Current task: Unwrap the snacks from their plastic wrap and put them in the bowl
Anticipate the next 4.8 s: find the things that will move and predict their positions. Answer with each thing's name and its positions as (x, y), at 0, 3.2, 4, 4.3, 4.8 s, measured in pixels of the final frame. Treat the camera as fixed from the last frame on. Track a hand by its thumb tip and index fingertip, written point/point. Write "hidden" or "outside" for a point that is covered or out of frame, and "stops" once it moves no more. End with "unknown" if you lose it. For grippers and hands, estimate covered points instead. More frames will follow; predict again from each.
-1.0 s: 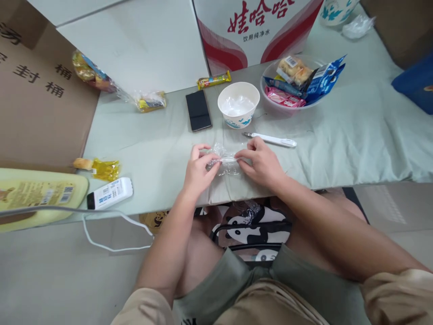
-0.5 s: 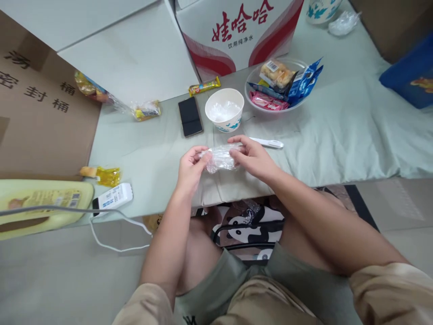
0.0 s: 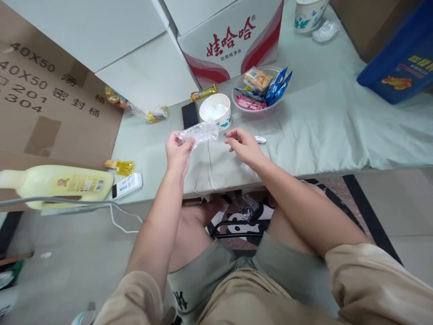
yellow snack packets: (156, 115) (217, 142) (190, 156) (192, 153) (183, 145)
clear plastic wrap sheet: (148, 113) (217, 137) (196, 155) (200, 152) (190, 145)
white utility knife: (258, 140) (258, 140) (250, 137) (252, 136) (229, 149)
right hand: (227, 141)/(226, 139) (218, 143)/(220, 135) (238, 145)/(240, 138) (243, 142)/(244, 145) (232, 151)/(234, 159)

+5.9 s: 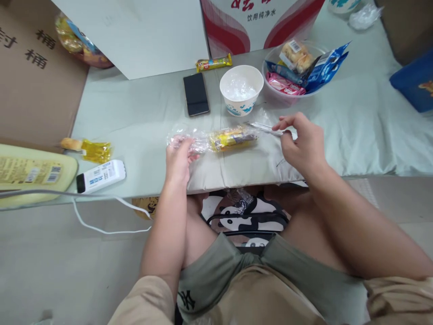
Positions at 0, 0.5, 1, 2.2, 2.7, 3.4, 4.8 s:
yellow snack packets: (233, 138) (233, 138) (227, 148) (245, 146) (245, 148) (280, 67) (284, 66)
clear plastic wrap sheet: (206, 141) (209, 147) (221, 154) (217, 163) (188, 149) (196, 152) (197, 154)
left hand: (193, 137)/(186, 139) (183, 139)/(176, 143) (215, 164)/(211, 150) (205, 136)/(203, 150) (153, 135)/(152, 142) (166, 127)/(164, 140) (168, 132)/(165, 141)
right hand: (280, 135)/(269, 129) (248, 154)/(245, 145) (251, 153)/(235, 137) (250, 155)/(243, 139) (245, 148)/(230, 142) (272, 86)/(285, 46) (283, 86)/(297, 64)

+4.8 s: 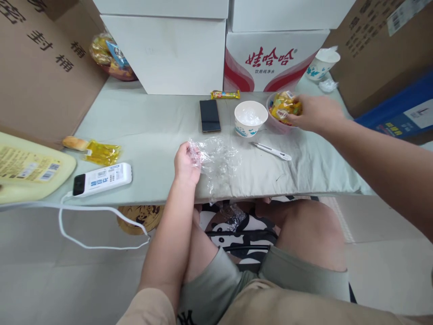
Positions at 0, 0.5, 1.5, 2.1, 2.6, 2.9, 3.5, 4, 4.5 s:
clear plastic wrap sheet: (215, 162) (215, 163) (237, 164) (240, 162) (231, 162) (237, 164) (239, 157) (235, 166) (234, 164)
left hand: (191, 142)/(189, 149) (191, 142)/(189, 149) (218, 154)/(217, 140) (207, 146)/(191, 132) (201, 160)/(200, 154) (204, 158)/(197, 158) (206, 151)/(195, 141) (202, 151)/(191, 138) (213, 173)/(216, 159)
right hand: (284, 119)/(293, 107) (288, 112)/(286, 107) (262, 149)/(256, 159) (280, 140)/(283, 135) (267, 158)/(262, 155) (284, 145)/(282, 153) (273, 151)/(275, 137) (269, 158)/(273, 140) (260, 165)/(255, 167)

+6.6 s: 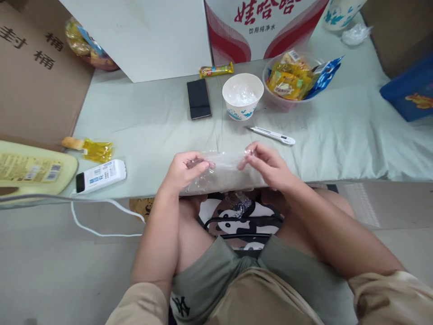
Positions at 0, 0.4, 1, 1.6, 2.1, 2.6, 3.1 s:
clear plastic wrap sheet: (224, 167) (228, 152) (231, 165) (244, 144) (233, 156) (222, 119) hidden
left hand: (212, 161)/(210, 164) (216, 151)/(213, 146) (203, 156)/(206, 161) (222, 153)/(216, 140) (232, 148)/(235, 142) (220, 118)/(208, 123) (253, 98)/(250, 102)
right hand: (242, 161)/(241, 159) (238, 151)/(236, 154) (260, 144)/(251, 162) (244, 157)/(252, 158) (241, 152)/(245, 141) (245, 166)/(234, 156) (249, 168)/(238, 171)

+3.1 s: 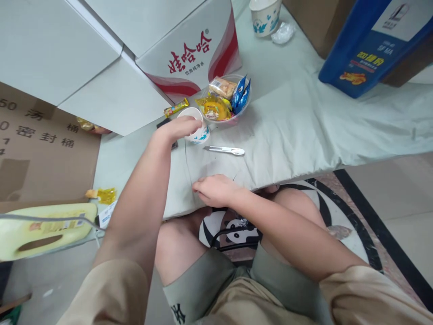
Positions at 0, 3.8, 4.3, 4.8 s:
pink plastic bowl: (97, 128) (93, 156) (46, 151) outside
bunch of assorted wrapped snacks: (87, 125) (78, 150) (102, 156) (123, 162)
left hand: (199, 128)/(198, 132) (86, 155)/(85, 157) unknown
right hand: (201, 192)/(198, 194) (184, 201)/(188, 202) stops

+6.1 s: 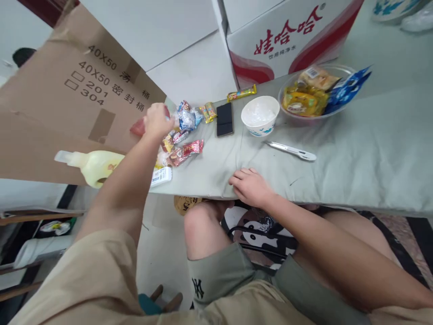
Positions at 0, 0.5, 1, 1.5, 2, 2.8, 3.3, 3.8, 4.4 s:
pink plastic bowl: hidden (154, 117) (157, 113) (160, 110) stops
clear bowl of snack packets: (317, 93) (317, 93) (317, 93) (317, 93) (326, 77) (357, 50) stops
crumpled plastic wrap ball: (418, 20) (418, 20) (418, 20) (418, 20) (418, 20) hidden hidden outside hidden
white paper cup with teal pattern: (394, 8) (394, 8) (394, 8) (394, 8) (394, 8) (394, 8) (394, 8) (394, 8) outside
right hand: (235, 187)/(232, 187) (241, 187)/(243, 190) (240, 187)/(242, 190) (244, 190)/(242, 189) (257, 184)/(252, 181) (291, 158)/(282, 155) outside outside/(431, 1) outside

